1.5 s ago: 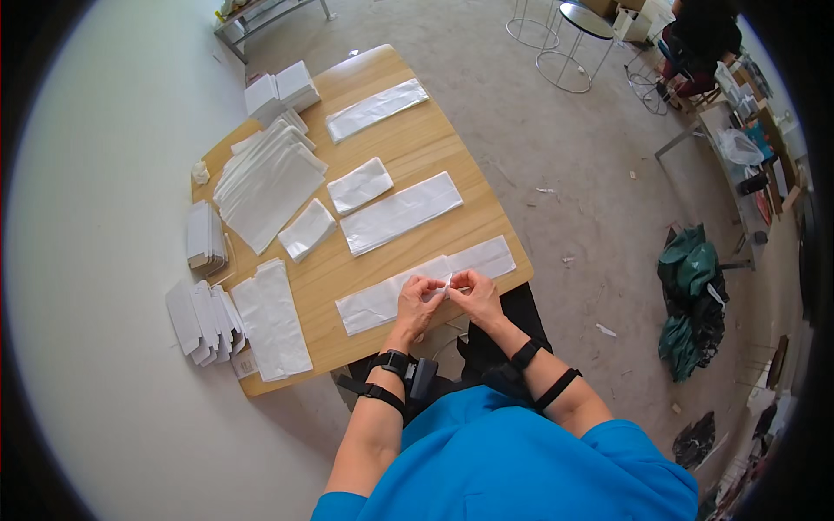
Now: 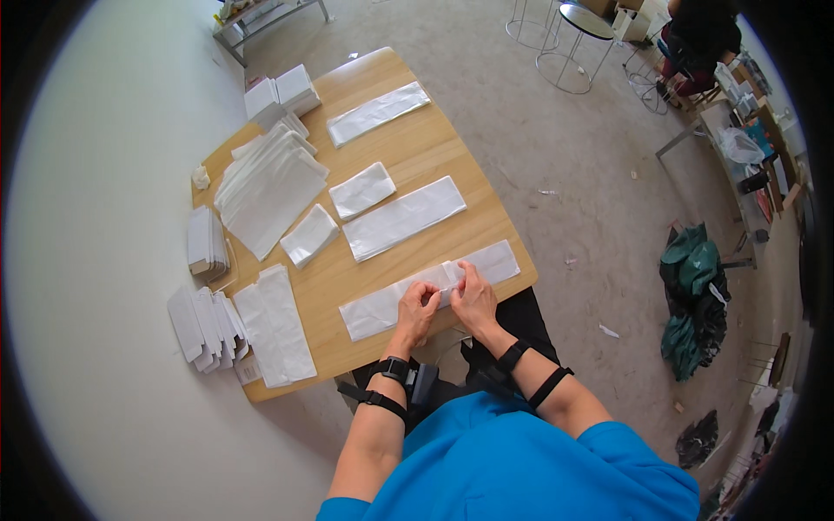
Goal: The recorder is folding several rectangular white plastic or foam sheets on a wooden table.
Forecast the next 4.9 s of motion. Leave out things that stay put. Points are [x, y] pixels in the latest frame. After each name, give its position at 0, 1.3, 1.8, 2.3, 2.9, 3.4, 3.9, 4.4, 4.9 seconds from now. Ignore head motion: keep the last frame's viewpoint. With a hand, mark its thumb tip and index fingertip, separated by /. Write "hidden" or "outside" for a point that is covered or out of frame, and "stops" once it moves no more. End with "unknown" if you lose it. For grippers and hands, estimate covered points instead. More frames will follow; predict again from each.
white plastic sheet: [487, 264] [487, 264] [487, 264] [479, 268] [439, 282] [422, 292] [422, 291] [420, 292] [416, 296]
white plastic sheet: [394, 303] [393, 302] [357, 321] stops
left hand: [439, 294]/[435, 294] [420, 290]/[420, 290] [326, 339]/[317, 336] [454, 292]/[449, 276] [438, 280]/[424, 266] [409, 292]/[387, 285] [409, 292]/[389, 284] [409, 294]/[386, 283] [405, 288]/[409, 290]
right hand: [452, 292]/[461, 266] [462, 281]/[460, 257] [470, 273]/[470, 258] [511, 263]/[519, 261] [465, 279]/[468, 266] [462, 280]/[469, 279] [459, 271]/[467, 273] [460, 271]/[467, 274] [449, 268]/[453, 271]

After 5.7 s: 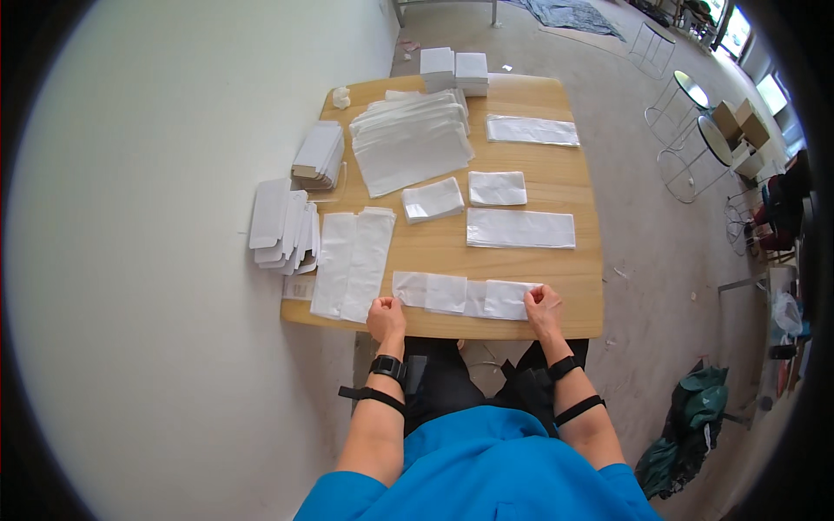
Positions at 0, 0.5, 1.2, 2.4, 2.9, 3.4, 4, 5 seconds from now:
white plastic sheet: [440, 293] [443, 288] [464, 293] [523, 301] stops
left hand: [396, 298]/[392, 304] [449, 287]/[441, 281] [486, 316]/[479, 312] [478, 333]/[477, 300] [478, 334]/[481, 302] [475, 326]/[474, 301] [469, 309]/[464, 306] [499, 309]/[500, 300]
right hand: [528, 293]/[530, 296] [513, 291]/[514, 294] [476, 291]/[480, 299] [574, 296]/[579, 295] [577, 298]/[585, 295] [499, 299]/[495, 292] [498, 300]/[496, 294] [525, 294]/[532, 305]

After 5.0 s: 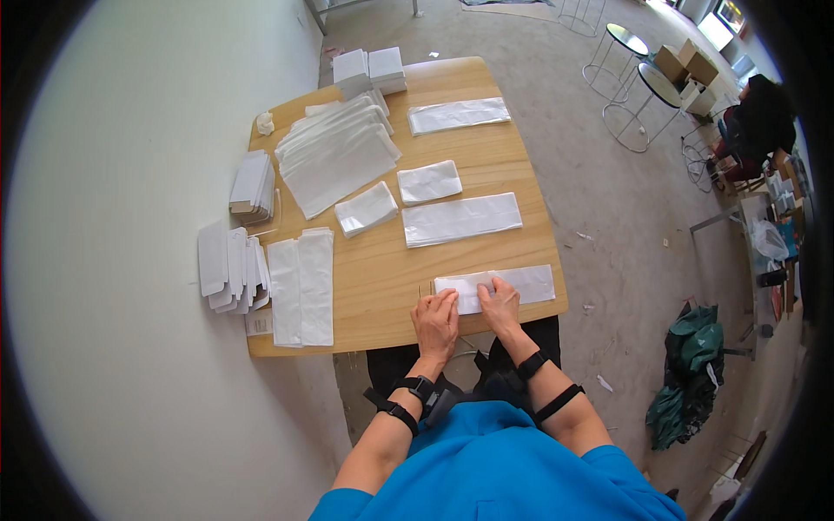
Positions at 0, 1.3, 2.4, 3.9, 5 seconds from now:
left hand: [456, 305]/[455, 295] [437, 317]/[430, 315] [443, 316]/[438, 323] [438, 301]/[434, 304] [445, 300]/[438, 305]
right hand: [481, 284]/[491, 293] [481, 288]/[490, 288] [440, 290]/[454, 282] [497, 289]/[502, 291] [499, 289]/[503, 291]

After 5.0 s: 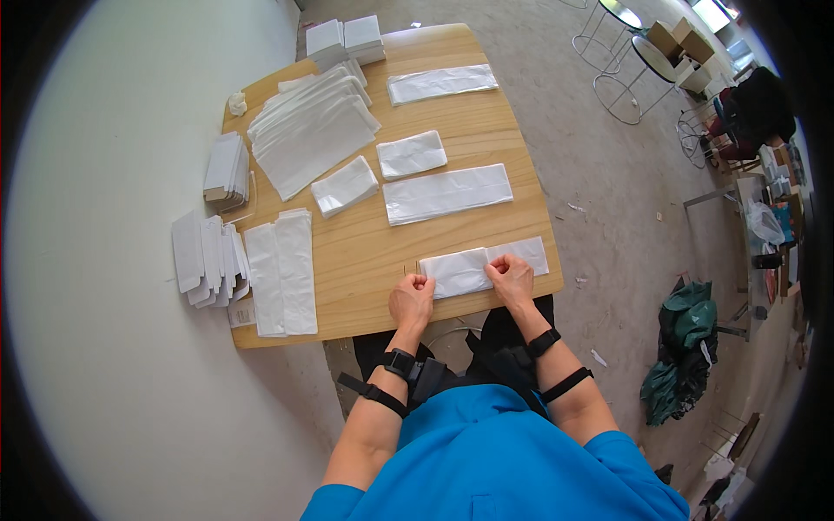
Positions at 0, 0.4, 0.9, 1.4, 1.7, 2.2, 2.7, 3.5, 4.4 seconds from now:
white plastic sheet: [477, 268] [483, 268] [482, 268] [477, 267] [516, 257] stops
white plastic sheet: [447, 193] [447, 193] [447, 193] [447, 193] [447, 193] [446, 194] [426, 218] [424, 288] [424, 277]
left hand: [432, 279]/[426, 284] [430, 279]/[424, 284] [428, 275]/[418, 281] [423, 265]/[429, 265] [405, 267]/[413, 264] [396, 207]/[390, 215] [384, 231]/[393, 226] [361, 288]/[365, 291] [360, 282]/[362, 287]
right hand: [490, 266]/[494, 267] [503, 260]/[503, 263] [495, 259]/[497, 263] [476, 251]/[473, 258] [430, 208]/[437, 208] [425, 202]/[431, 203] [486, 203]/[458, 204] [482, 271]/[483, 271] [481, 263]/[491, 261]

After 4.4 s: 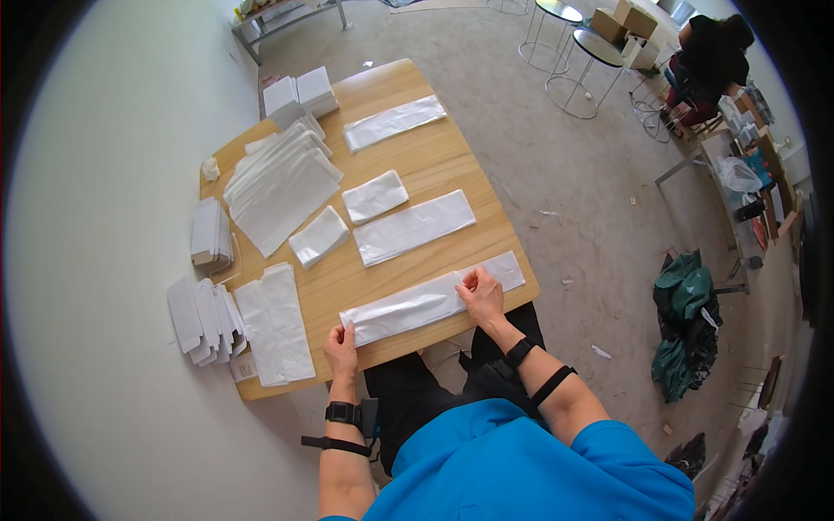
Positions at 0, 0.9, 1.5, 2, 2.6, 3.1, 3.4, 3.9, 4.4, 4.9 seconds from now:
left hand: [349, 323]/[352, 327] [445, 304]/[445, 300] [449, 304]/[448, 301] [456, 310]/[452, 304] [445, 304]/[442, 305] [444, 307]/[441, 308] [444, 309]/[441, 309] [443, 308]/[440, 312] [445, 308]/[442, 310] [379, 311]/[383, 308]
right hand: [458, 286]/[468, 282] [459, 284]/[469, 283] [462, 303]/[468, 298] [463, 305]/[466, 296] [466, 303]/[467, 289] [457, 298]/[461, 274] [468, 288]/[481, 265] [468, 281]/[478, 257] [479, 283]/[477, 260] [473, 285]/[473, 263]

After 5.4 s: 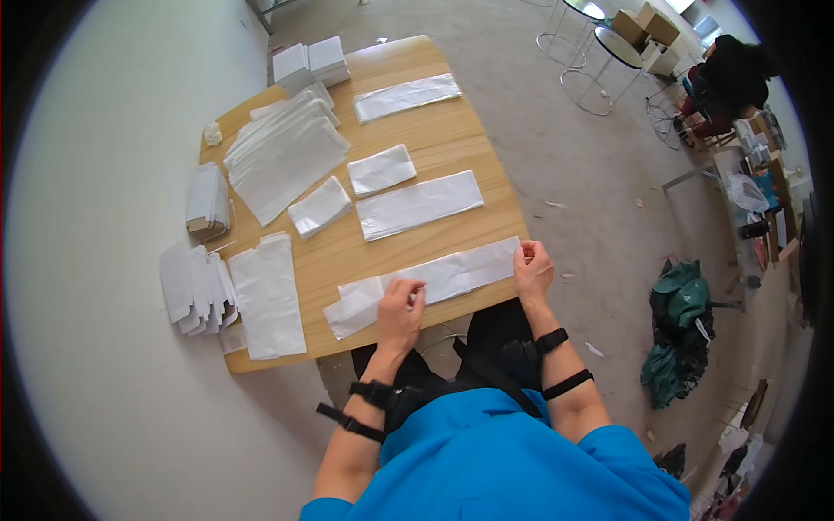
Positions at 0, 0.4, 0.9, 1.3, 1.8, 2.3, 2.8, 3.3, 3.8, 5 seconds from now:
white plastic sheet: [493, 262] [494, 259] [494, 258] [489, 261] [462, 267] [433, 276] [434, 278] [435, 279] [433, 281] [442, 278]
left hand: [422, 293]/[422, 285] [451, 280]/[451, 272] [453, 279]/[452, 271] [456, 281]/[455, 262] [447, 271]/[434, 256] [415, 279]/[395, 268] [409, 280]/[389, 266] [408, 281]/[391, 266] [403, 278]/[390, 268] [414, 276]/[415, 272]
right hand: [516, 252]/[522, 244] [508, 261]/[526, 257] [508, 261]/[524, 256] [516, 259]/[523, 258] [482, 268]/[490, 249] [450, 286]/[457, 279] [466, 266]/[472, 270] [467, 265]/[473, 270] [465, 264]/[472, 269] [485, 273]/[484, 265]

